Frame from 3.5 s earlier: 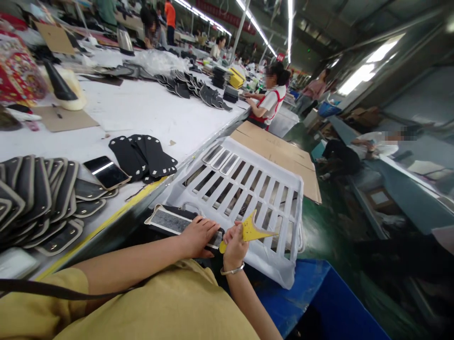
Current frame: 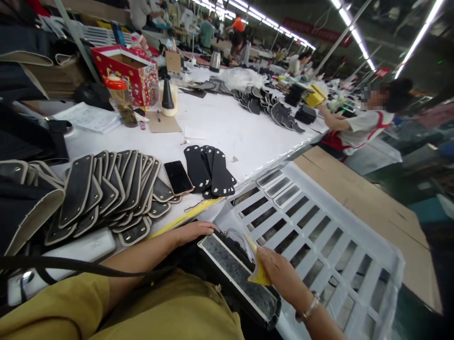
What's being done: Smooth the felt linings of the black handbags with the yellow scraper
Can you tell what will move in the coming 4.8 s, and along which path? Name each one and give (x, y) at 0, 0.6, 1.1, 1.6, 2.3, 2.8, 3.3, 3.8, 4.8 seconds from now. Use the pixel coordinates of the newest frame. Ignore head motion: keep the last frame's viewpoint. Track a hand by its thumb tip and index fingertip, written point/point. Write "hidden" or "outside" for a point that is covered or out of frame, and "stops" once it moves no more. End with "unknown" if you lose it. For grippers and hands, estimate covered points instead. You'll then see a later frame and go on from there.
yellow scraper: (261, 270) (213, 316) (202, 289) (192, 278) (183, 263) (184, 260) (187, 262) (195, 266) (266, 298)
black handbag: (234, 279) (233, 287) (236, 280) (236, 279) (231, 278) (234, 276) (235, 279) (236, 280) (225, 276)
left hand: (215, 233)/(221, 234) (199, 244)/(212, 235) (199, 246)/(197, 249) (197, 242)/(199, 240) (185, 214)/(208, 219) (196, 214)/(215, 225) (203, 217)/(216, 228) (218, 228)/(219, 234) (206, 239)/(214, 230)
right hand: (257, 250)/(254, 264) (208, 303)/(211, 297) (205, 270)/(188, 288) (196, 258)/(181, 274) (187, 249)/(174, 257) (189, 247)/(176, 252) (192, 249)/(179, 254) (199, 251)/(188, 258) (252, 287)/(243, 291)

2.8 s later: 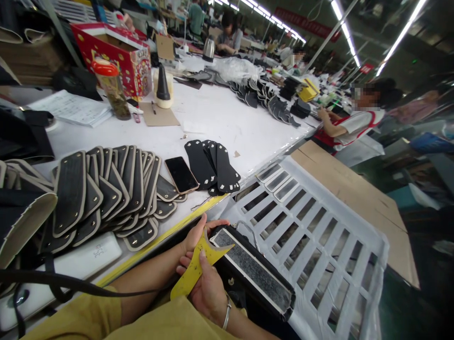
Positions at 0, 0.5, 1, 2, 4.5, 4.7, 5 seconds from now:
yellow scraper: (200, 262) (203, 263) (212, 267) (292, 296) hidden (239, 218) (340, 268)
black handbag: (252, 274) (253, 277) (254, 278) (242, 274) (244, 287) (245, 283) (250, 285)
left hand: (206, 213)/(227, 223) (214, 216)/(228, 226) (231, 226)/(231, 231) (220, 238)/(226, 228) (210, 249)/(218, 230) (210, 246)/(217, 229) (215, 243)/(220, 230)
right hand: (205, 249)/(190, 254) (208, 250)/(192, 255) (215, 252)/(202, 259) (278, 286)/(267, 290) unknown

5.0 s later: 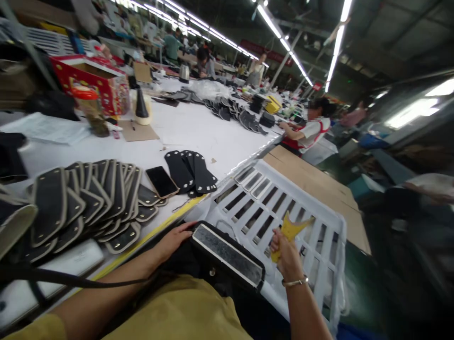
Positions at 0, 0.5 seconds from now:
yellow scraper: (287, 233) (286, 265)
left hand: (192, 232)/(197, 222) (208, 259)/(219, 229)
right hand: (272, 229)/(272, 232) (283, 265)/(288, 262)

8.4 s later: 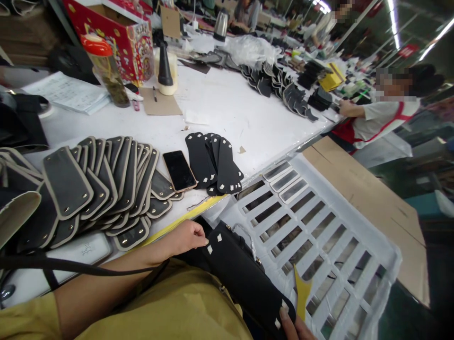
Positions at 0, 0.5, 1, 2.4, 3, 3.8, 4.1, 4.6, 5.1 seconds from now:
black handbag: (241, 279) (241, 283) (245, 280) (252, 280) (253, 279) (252, 276) (251, 277) (256, 281) (258, 283)
left hand: (207, 242)/(202, 245) (206, 242)/(202, 245) (205, 242)/(203, 244) (214, 268)/(226, 260) (213, 264)/(227, 260) (211, 261)/(226, 257) (210, 261)/(224, 256) (256, 316)/(268, 312) (269, 331)/(275, 320)

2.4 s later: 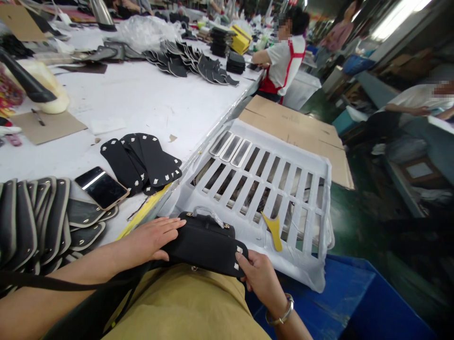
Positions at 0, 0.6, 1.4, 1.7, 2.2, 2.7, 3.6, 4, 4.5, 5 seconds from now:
left hand: (167, 254)/(176, 241) (167, 251)/(180, 240) (166, 250)/(179, 239) (165, 251)/(177, 239) (219, 269)/(225, 260) (231, 272)/(231, 262) (234, 274)/(241, 260) stops
right hand: (237, 252)/(240, 266) (239, 253)/(240, 266) (239, 253)/(241, 267) (239, 255)/(241, 268) (242, 264)/(250, 274) (248, 264)/(248, 275) (248, 265)/(249, 275) (268, 259)/(267, 270) (253, 264)/(251, 266) (245, 265)/(246, 255)

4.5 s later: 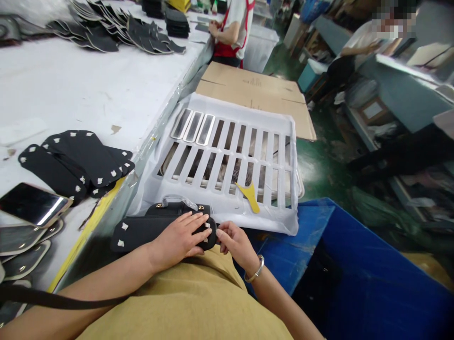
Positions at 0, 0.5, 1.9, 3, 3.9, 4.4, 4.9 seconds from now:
black handbag: (172, 227) (169, 223) (167, 225) (146, 239) (138, 234) (136, 233) (146, 227)
black studded base panel: (165, 233) (163, 229) (167, 232) (152, 233) (144, 232) (142, 230) (151, 227)
left hand: (201, 249)/(210, 232) (202, 247)/(209, 231) (146, 246)/(154, 216) (88, 229)/(96, 232) (100, 233)/(99, 240) (104, 228)/(99, 233) (111, 220)/(105, 231)
right hand: (217, 230)/(219, 232) (212, 233)/(213, 224) (179, 249)/(180, 214) (150, 247)/(148, 216) (144, 249)/(128, 228) (134, 259)/(118, 235) (135, 259)/(122, 229)

